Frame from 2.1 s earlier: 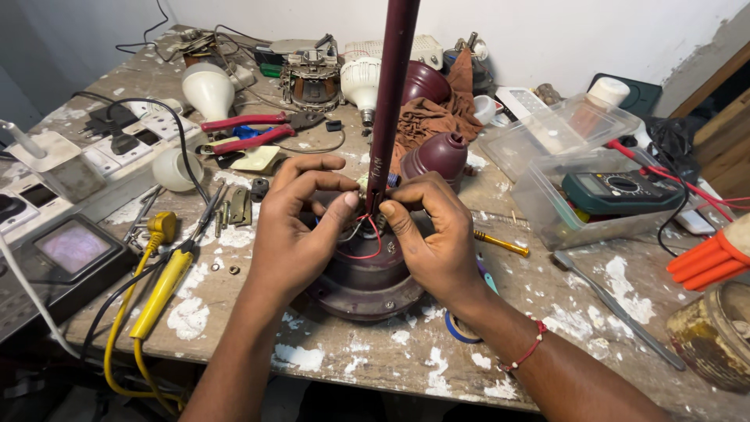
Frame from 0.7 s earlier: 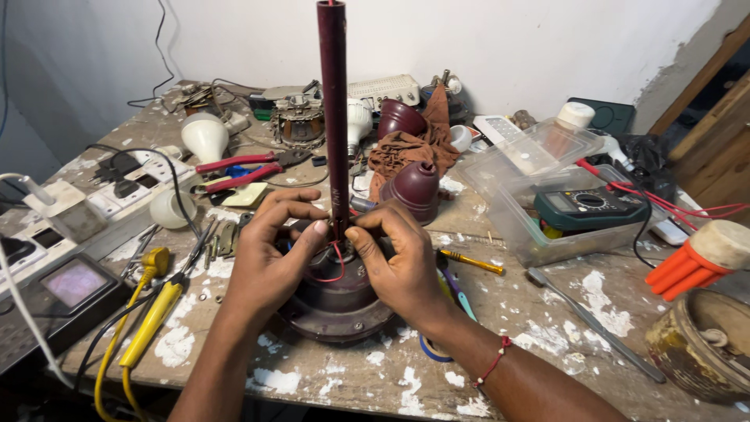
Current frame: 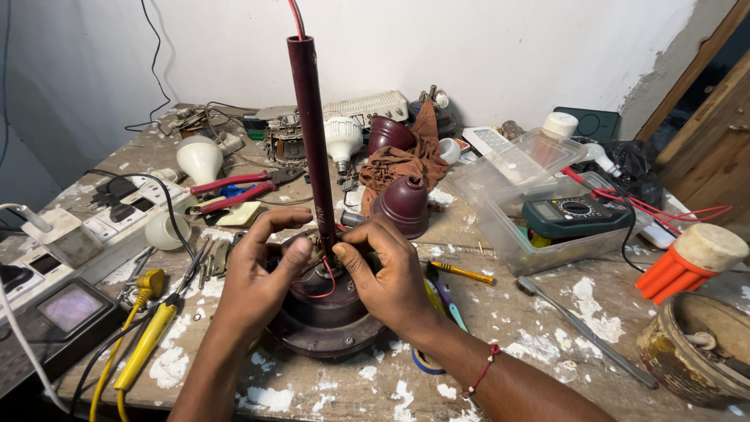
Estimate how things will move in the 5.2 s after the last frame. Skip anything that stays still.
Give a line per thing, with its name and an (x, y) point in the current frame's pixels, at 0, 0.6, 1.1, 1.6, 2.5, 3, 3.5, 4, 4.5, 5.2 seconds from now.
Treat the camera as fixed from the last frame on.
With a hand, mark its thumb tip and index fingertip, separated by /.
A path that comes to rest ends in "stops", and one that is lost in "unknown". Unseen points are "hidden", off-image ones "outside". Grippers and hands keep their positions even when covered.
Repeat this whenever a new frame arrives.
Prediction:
maroon bell-shaped fan canopy: (402, 204) (402, 204) (402, 204) (402, 204) (402, 204) (401, 201) (423, 97) outside outside outside
red electrical wire: (295, 18) (295, 18) (295, 18) (295, 18) (295, 18) (295, 18) (301, 1) outside outside outside
left hand: (310, 243)/(311, 229) (317, 251)/(312, 235) (311, 254)/(308, 233) (303, 248)/(304, 231) (315, 245)/(314, 233) (290, 194)/(291, 182) outside outside outside outside
right hand: (335, 249)/(347, 246) (336, 250)/(347, 248) (335, 252)/(349, 249) (338, 251)/(350, 248) (338, 246)/(351, 244) (396, 196)/(431, 164) (418, 87)/(437, 84) outside outside outside

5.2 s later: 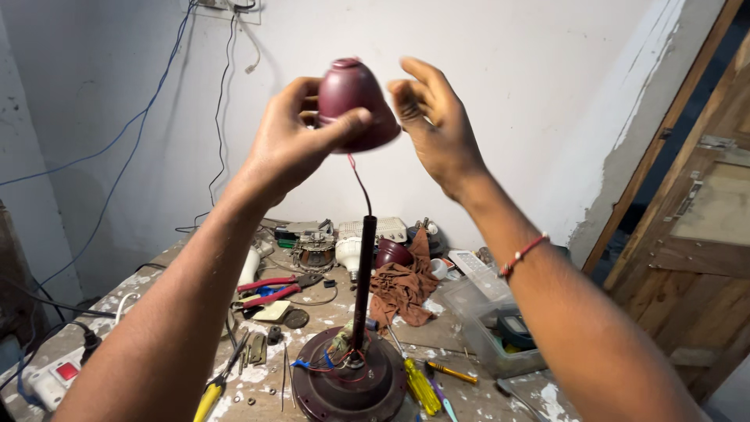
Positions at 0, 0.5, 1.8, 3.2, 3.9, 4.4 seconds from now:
maroon bell-shaped fan canopy: (355, 108) (303, 135) (361, 183) (380, 257) (380, 264) (384, 271)
red electrical wire: (359, 179) (342, 160) (323, 141) (344, 168) (383, 175) (390, 185)
left hand: (361, 117)/(332, 90) (263, 114)/(306, 141) (330, 129)/(342, 142) (399, 268)/(377, 206) (392, 278)/(378, 222) (391, 280)/(381, 231)
right hand: (394, 100)/(404, 69) (352, 176)/(349, 171) (413, 161)/(422, 141) (385, 217)/(381, 214) (387, 216)/(385, 213) (388, 218)/(387, 218)

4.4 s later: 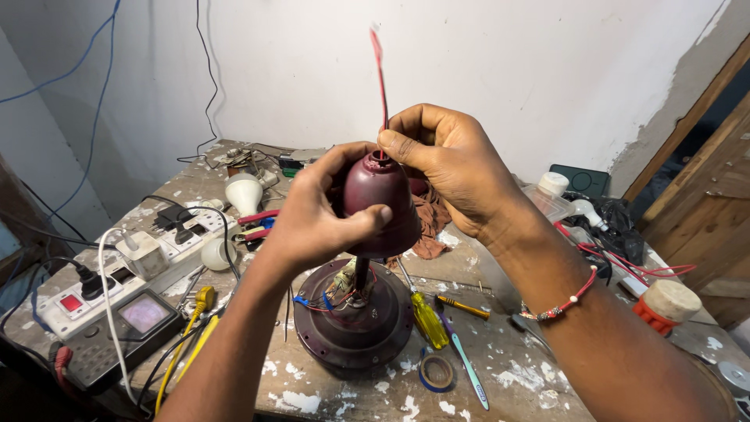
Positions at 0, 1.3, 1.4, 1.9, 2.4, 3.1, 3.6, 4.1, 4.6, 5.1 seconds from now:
maroon bell-shaped fan canopy: (380, 203) (368, 220) (360, 238) (355, 244) (357, 259) (356, 279) stops
red electrical wire: (382, 88) (368, 114) stops
left hand: (388, 213)/(378, 153) (375, 178)/(378, 155) (373, 165)/(371, 156) (348, 215)/(351, 196) (343, 238)/(348, 219) (345, 260)/(348, 242) (345, 265)/(347, 248) (346, 265)/(348, 247) (351, 266)/(351, 245) (352, 267)/(350, 243)
right hand: (385, 136)/(385, 137) (376, 198)/(380, 165) (360, 218)/(371, 185) (354, 244)/(362, 202) (354, 263)/(367, 219) (352, 283)/(364, 242) (352, 288)/(367, 244) (356, 279)/(365, 247) (366, 264)/(365, 245) (359, 277)/(366, 242)

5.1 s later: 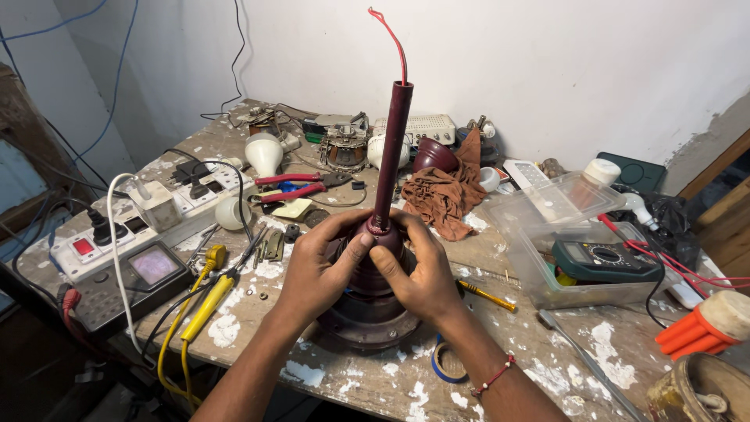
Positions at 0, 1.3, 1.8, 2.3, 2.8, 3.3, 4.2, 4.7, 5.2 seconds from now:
maroon bell-shaped fan canopy: (374, 258) (367, 254) (369, 260) (372, 258) (378, 240) stops
left hand: (369, 238)/(369, 213) (342, 255)/(335, 235) (325, 245)/(328, 229) (332, 245)/(336, 235) (318, 255)/(331, 232) (339, 283)/(318, 256) (300, 225)/(293, 217) (334, 231)/(322, 206) (370, 217)/(364, 175)
right hand: (375, 250)/(387, 213) (358, 260)/(384, 218) (377, 250)/(395, 208) (376, 251)/(393, 208) (373, 250)/(394, 201) (378, 240)/(394, 192) (389, 240)/(416, 192) (387, 240)/(416, 189) (401, 274)/(411, 215)

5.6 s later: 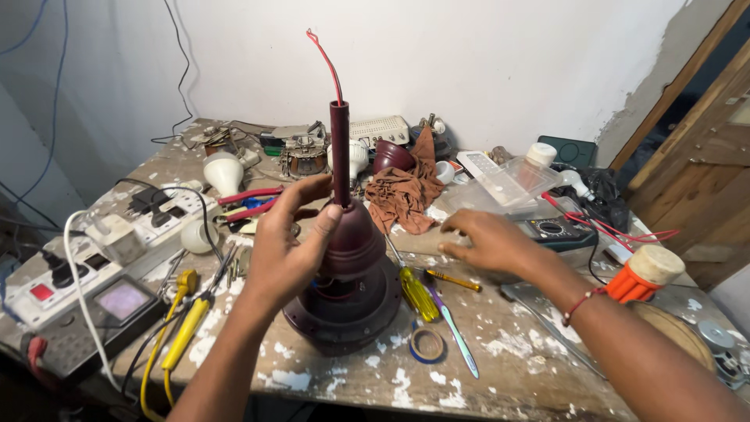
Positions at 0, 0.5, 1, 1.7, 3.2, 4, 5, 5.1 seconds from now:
maroon bell-shaped fan canopy: (393, 157) (393, 157) (393, 153) (478, 161) (453, 198) (449, 190) (469, 203) (473, 205)
brown cloth rag: (403, 195) (403, 195) (403, 195) (403, 195) (398, 188) (433, 135) (463, 188) hidden
left hand: (335, 208)/(330, 178) (334, 206)/(338, 183) (323, 200)/(328, 178) (477, 211)/(463, 164) (477, 224)/(405, 198) (468, 223)/(396, 189) (504, 230)/(452, 168) (505, 235)/(454, 170)
right hand: (441, 248)/(445, 229) (413, 167)/(412, 138) (406, 152)/(409, 148) (518, 152)/(513, 143) (433, 203)/(419, 180) (451, 138)/(447, 124) (482, 212)/(472, 198) (481, 216)/(477, 207)

